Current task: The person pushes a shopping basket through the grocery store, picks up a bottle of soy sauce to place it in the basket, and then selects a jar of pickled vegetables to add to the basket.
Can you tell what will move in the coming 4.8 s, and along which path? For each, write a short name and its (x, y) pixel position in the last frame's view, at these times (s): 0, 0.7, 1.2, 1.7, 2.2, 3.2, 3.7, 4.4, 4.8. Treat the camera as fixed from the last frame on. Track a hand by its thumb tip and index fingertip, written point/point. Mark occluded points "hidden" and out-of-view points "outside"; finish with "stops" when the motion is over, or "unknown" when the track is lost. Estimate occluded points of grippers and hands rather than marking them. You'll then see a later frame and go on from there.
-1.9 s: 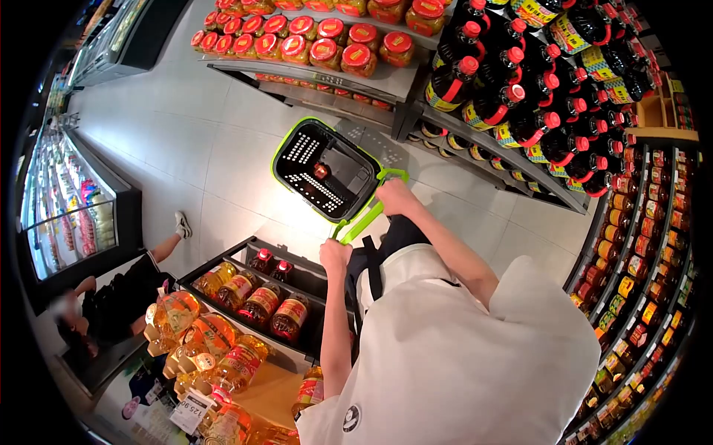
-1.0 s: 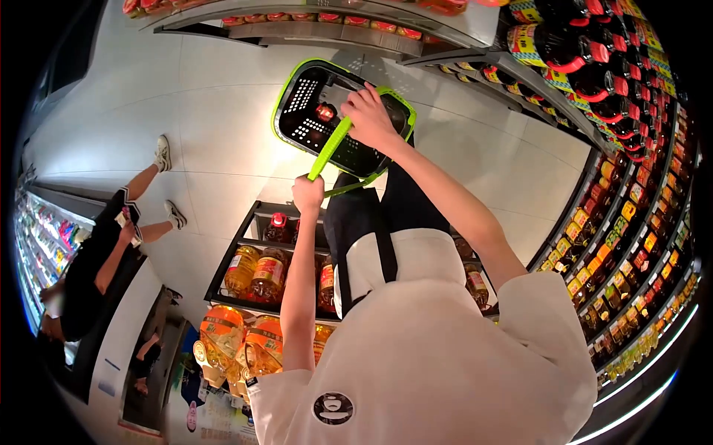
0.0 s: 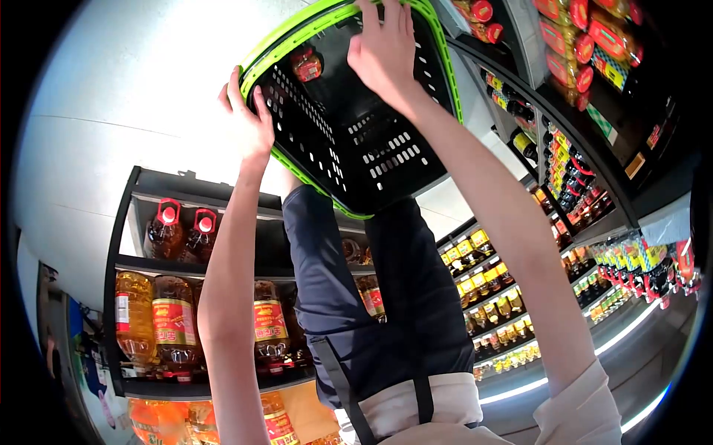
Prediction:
black shopping basket with green rim and handle: (351, 102) (343, 92) (336, 84) (338, 85) (343, 89) (382, 100) stops
red-lidded jar of pickled vegetables: (306, 63) (306, 63) (308, 78) (309, 78) (309, 78) (393, 149) (522, 330) (594, 400) (597, 399)
left hand: (260, 88)/(240, 68) (259, 97)/(240, 74) (258, 106)/(233, 83) (260, 110)/(235, 91) (262, 110)/(238, 89) (359, 129)/(394, 126) (523, 323)/(525, 307) (592, 434)/(603, 422) (589, 437)/(607, 430)
right hand: (363, 39)/outside (323, 109)/(329, 94) (289, 66)/(289, 51) (296, 73)/(296, 58) (307, 77)/(301, 66) (413, 174)/(427, 150) (537, 365)/(553, 362) (607, 414)/(613, 410) (605, 418)/(614, 413)

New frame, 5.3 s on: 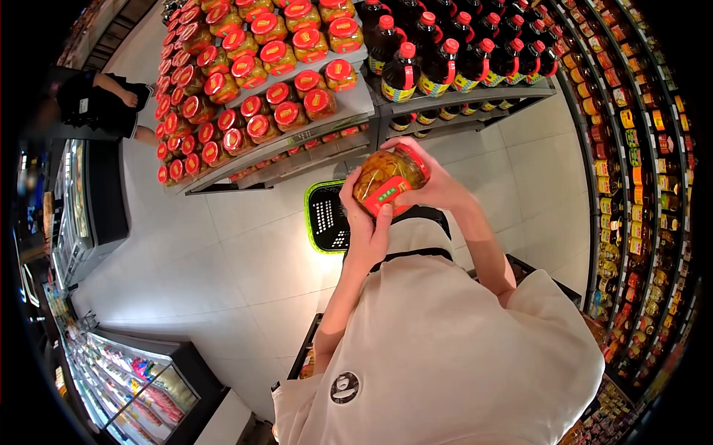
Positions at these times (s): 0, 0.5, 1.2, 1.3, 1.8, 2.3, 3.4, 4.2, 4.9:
red-lidded jar of pickled vegetables: (390, 180) (354, 114) (345, 95) stops
left hand: (387, 202)/(356, 170) (340, 175)/(338, 160) (350, 280)/(353, 281) (355, 284)/(357, 285) (348, 271)/(348, 273) (347, 271)/(348, 273) (339, 274)/(342, 274) (321, 247)/(315, 249) (321, 243)/(317, 250)
right hand: (393, 202)/(387, 151) (353, 133)/(351, 100) (352, 111)/(334, 90) (352, 111)/(335, 89) (357, 109)/(344, 77) (356, 109)/(346, 74) (435, 220)/(433, 221) (432, 237)/(431, 236) (422, 244)/(420, 243)

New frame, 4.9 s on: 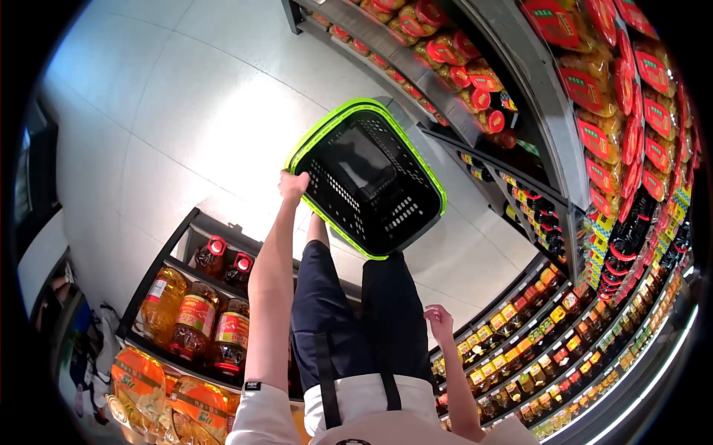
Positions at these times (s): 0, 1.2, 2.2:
black shopping basket with green rim and handle: (365, 178) (425, 247) (356, 266)
left hand: (304, 178)/(286, 174) (452, 342)/(436, 336) (363, 398)/(364, 390)
right hand: (430, 314)/(427, 309) (513, 312)/(535, 292) (421, 357)/(422, 349)

